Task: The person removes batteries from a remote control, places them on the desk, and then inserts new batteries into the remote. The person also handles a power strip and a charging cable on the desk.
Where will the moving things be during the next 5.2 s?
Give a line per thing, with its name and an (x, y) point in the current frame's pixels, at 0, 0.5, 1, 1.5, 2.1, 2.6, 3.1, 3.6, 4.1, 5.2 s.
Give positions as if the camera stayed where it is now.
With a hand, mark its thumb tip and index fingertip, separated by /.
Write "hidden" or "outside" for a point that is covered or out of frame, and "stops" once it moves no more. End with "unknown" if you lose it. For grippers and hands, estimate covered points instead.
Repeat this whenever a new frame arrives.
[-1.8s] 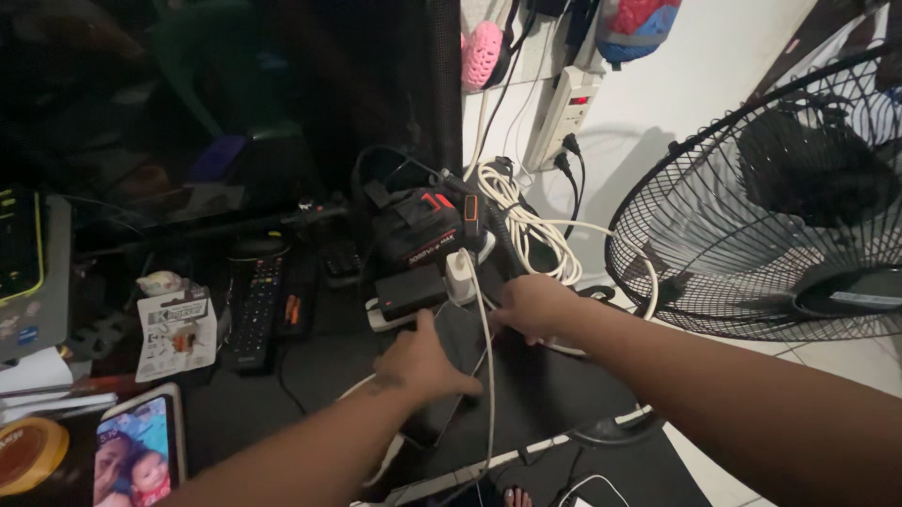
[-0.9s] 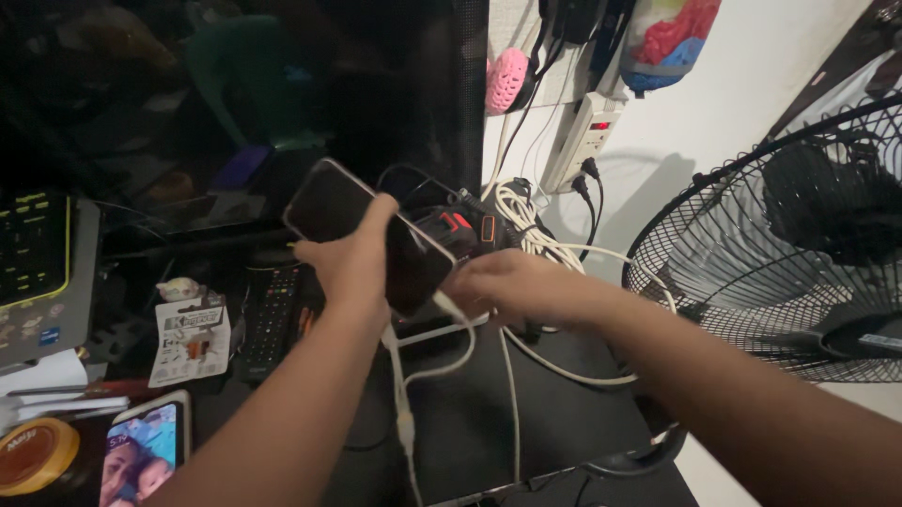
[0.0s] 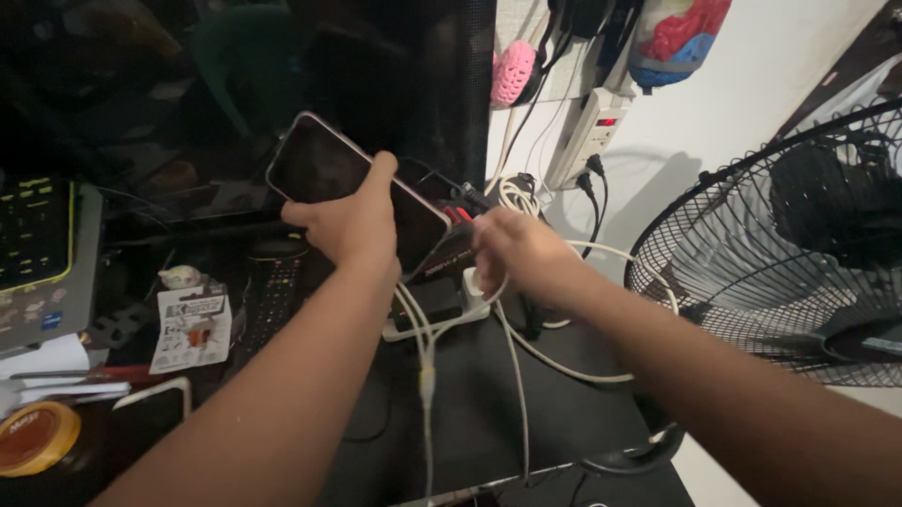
smartphone in a clear case: (358, 194) (368, 221) (350, 210) (190, 371) (149, 438) (62, 473) stops
white charger with multi-head cable: (427, 380) (493, 326) (497, 331) (496, 326) (481, 331) (462, 339) (439, 329) (408, 321) (400, 383) (473, 286)
left hand: (388, 160)/(295, 198) (407, 193)/(321, 212) (404, 192)/(312, 199) (240, 344)/(104, 358) (195, 438)/(115, 431) (340, 252)/(315, 223) (453, 220)/(458, 209) (418, 233)/(433, 236) (434, 294)/(435, 288) (444, 321)/(430, 305)
right hand: (477, 220)/(479, 248) (470, 170)/(482, 180) (419, 250)/(425, 236) (429, 212)/(433, 211) (407, 223)/(413, 222) (387, 228)/(395, 225) (407, 148)/(398, 166) (417, 83)/(399, 105) (483, 313)/(465, 278) (470, 311)/(462, 282)

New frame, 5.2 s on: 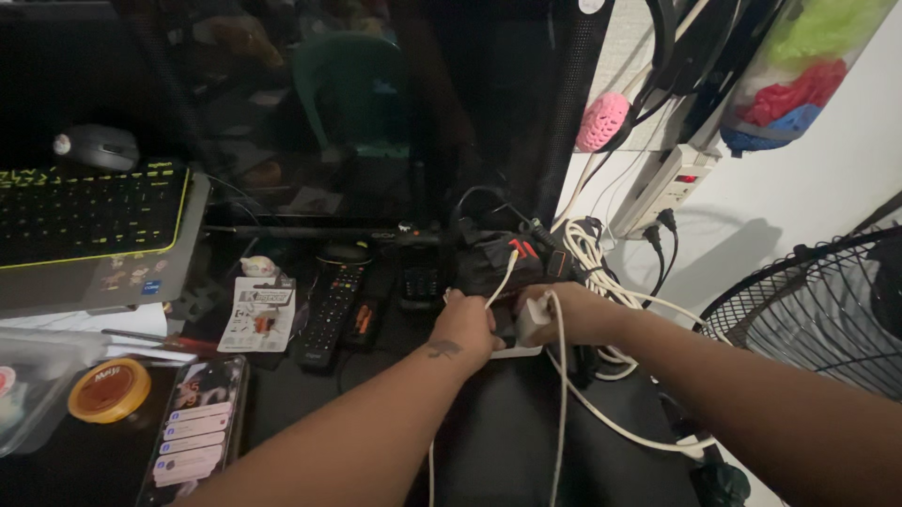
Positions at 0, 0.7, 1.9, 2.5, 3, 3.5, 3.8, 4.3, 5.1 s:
white charger with multi-head cable: (536, 321) (465, 317) (278, 380) (303, 440) (309, 443) (330, 458) stops
black power adapter: (477, 340) (477, 340) (477, 340) (477, 340) (477, 340) (477, 340) (475, 328) (472, 321) (475, 315)
white power strip: (507, 348) (479, 354) (479, 354) (479, 354) (479, 354) (479, 354) (480, 362) (481, 363) (490, 361)
left hand: (498, 350)/(486, 331) (445, 287)/(462, 300) (247, 245)/(262, 247) (231, 389)/(182, 378) (216, 390)/(138, 410) (437, 334)/(409, 282) (453, 377)/(440, 338) (456, 385)/(438, 345) (453, 385)/(433, 347)
right hand: (528, 346)/(523, 314) (485, 305)/(498, 302) (503, 301)/(509, 336) (483, 399)/(487, 413) (515, 363)/(510, 360) (502, 356)/(493, 310) (500, 365)/(486, 315) (505, 371)/(490, 321) (504, 361)/(487, 309)

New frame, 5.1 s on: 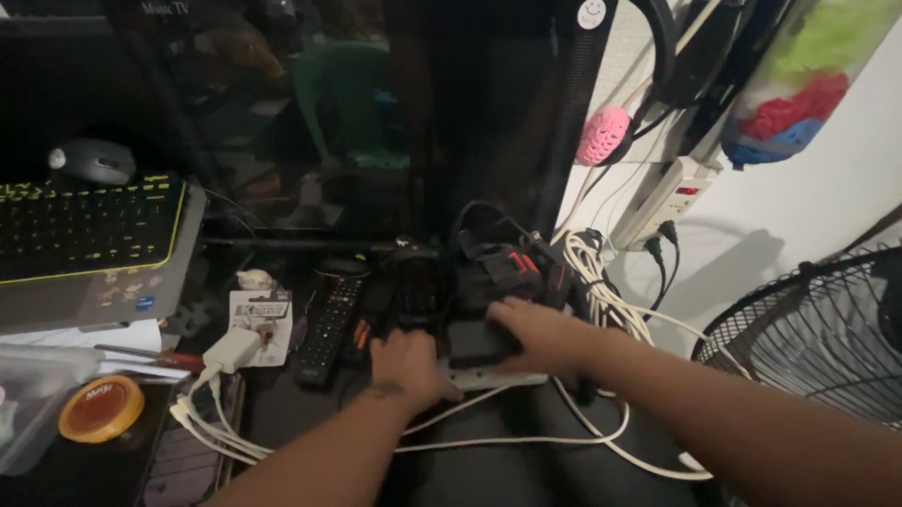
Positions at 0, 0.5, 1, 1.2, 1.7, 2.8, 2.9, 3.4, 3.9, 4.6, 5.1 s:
black power adapter: (482, 338) (481, 285) (393, 273) (384, 302) (393, 339) (384, 338) (386, 337) (394, 347) (380, 360) (403, 371) (403, 371)
small black remote control: (366, 321) (366, 321) (366, 321) (366, 321) (366, 321) (366, 321) (366, 321) (366, 321) (366, 321) (366, 321) (359, 303)
orange battery: (358, 332) hidden hidden hidden hidden hidden hidden hidden hidden hidden (354, 312)
orange battery: (364, 335) hidden hidden hidden hidden hidden hidden hidden hidden hidden (360, 316)
left hand: (456, 401)/(435, 362) (455, 345)/(429, 288) (418, 285)/(379, 261) (398, 289)/(366, 287) (390, 315)/(387, 319) (419, 334)/(395, 334) (427, 336)/(397, 333) (419, 348)/(383, 329) (366, 324)/(365, 335) (391, 349)/(351, 325) (379, 329)/(327, 312)
right hand: (507, 376)/(489, 324) (477, 324)/(474, 269) (418, 274)/(419, 237) (449, 303)/(441, 283) (512, 297)/(502, 290) (477, 288)/(471, 278) (476, 290)/(470, 279) (455, 301)/(452, 290) (443, 336)/(426, 317) (471, 344)/(457, 339) (411, 321)/(402, 303)

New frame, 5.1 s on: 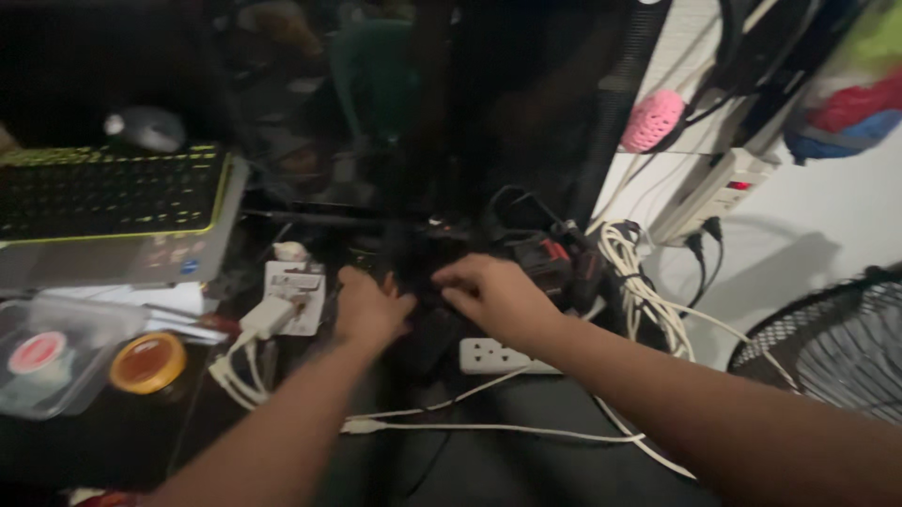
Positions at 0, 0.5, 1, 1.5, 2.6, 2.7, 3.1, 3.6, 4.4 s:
small black remote control: (395, 275) (413, 217) (442, 193) (458, 179) (445, 175) (445, 176) (453, 175) (457, 184) (450, 184)
orange battery: (388, 284) (411, 251) (443, 230) (457, 220) (525, 218) (524, 218) (518, 228) hidden hidden
orange battery: (393, 289) (416, 272) (451, 248) (463, 238) (454, 224) (456, 224) (458, 227) (458, 241) (459, 254)
left hand: (410, 303)/(361, 283) (423, 251)/(397, 240) (406, 186)/(463, 237) (426, 183)/(456, 174) (415, 185)/(447, 177) (415, 184)/(451, 180) (422, 182)/(452, 172) (432, 195)/(453, 185) (428, 193)/(435, 179)
right hand: (445, 296)/(436, 277) (432, 262)/(420, 241) (456, 219)/(457, 209) (470, 202)/(474, 192) (483, 211)/(476, 197) (478, 212)/(471, 194) (473, 244)/(471, 222) (469, 258)/(465, 246) (463, 267)/(450, 241)

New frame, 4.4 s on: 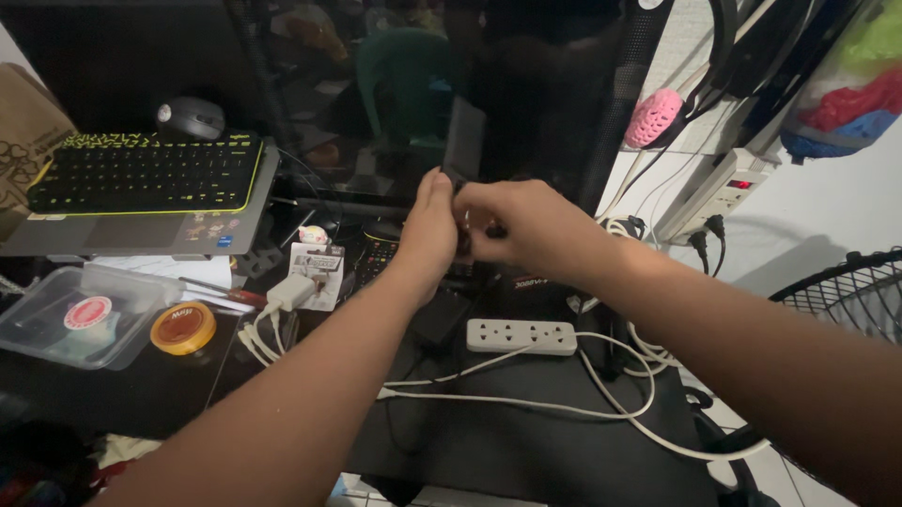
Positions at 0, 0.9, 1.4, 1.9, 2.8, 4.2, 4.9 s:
small black remote control: (461, 169) (437, 195) (436, 194) (435, 203) (466, 219) (534, 221) hidden
long black remote control: (372, 265) (372, 265) (372, 265) (372, 265) (372, 265) (366, 262) (409, 139)
orange battery: (467, 225) (490, 343) (497, 376) (497, 387) stops
left hand: (440, 176)/(447, 165) (412, 198)/(437, 196) (413, 200)/(438, 197) (411, 211)/(430, 204) (419, 235)/(427, 230) (398, 291)/(348, 255) (418, 126)/(449, 136)
right hand: (470, 241)/(459, 216) (502, 384)/(508, 376) (495, 392)/(497, 375) (496, 377)/(496, 363) (481, 241)/(477, 232) (557, 232)/(564, 206) (459, 178)/(459, 137)

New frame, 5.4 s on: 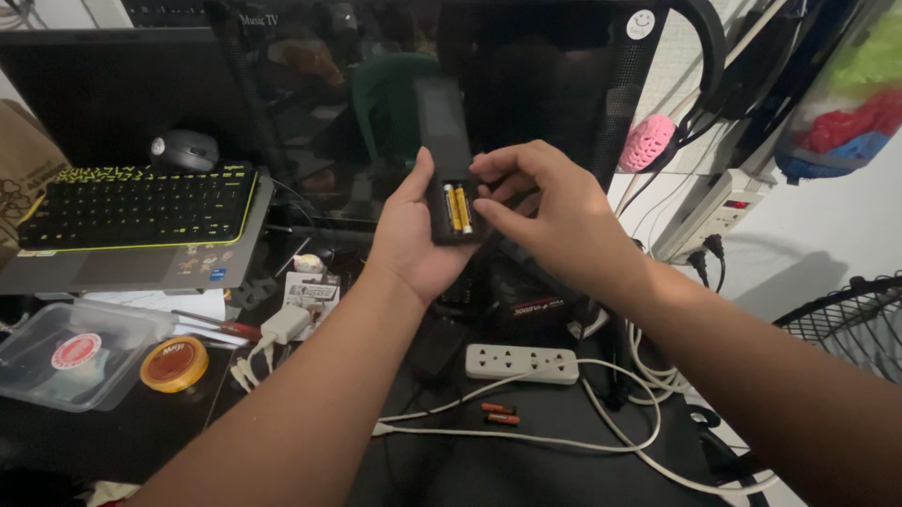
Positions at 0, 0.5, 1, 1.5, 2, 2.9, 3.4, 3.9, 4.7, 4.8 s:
long black remote control: (447, 162) (451, 158) (449, 166) (456, 184) (447, 183) (443, 181) (447, 174) (465, 174) (469, 184) (471, 185)
yellow battery: (451, 207) (456, 207) (458, 216) (464, 234) (502, 179) (516, 398) stops
left hand: (418, 152)/(466, 156) (419, 146)/(470, 150) (423, 156)/(473, 161) (434, 167)/(481, 175) (423, 169)/(465, 179) (418, 165)/(462, 174) (424, 155)/(463, 157) (444, 164)/(475, 172) (448, 171)/(476, 184) (451, 168)/(482, 181)
right hand: (481, 207)/(479, 167) (480, 217)/(467, 186) (475, 214)/(461, 193) (479, 204)/(472, 197) (493, 202)/(503, 179) (493, 323)/(491, 314) (485, 248)/(481, 226) (495, 264)/(485, 241) (490, 279)/(477, 251) (489, 279)/(476, 250)

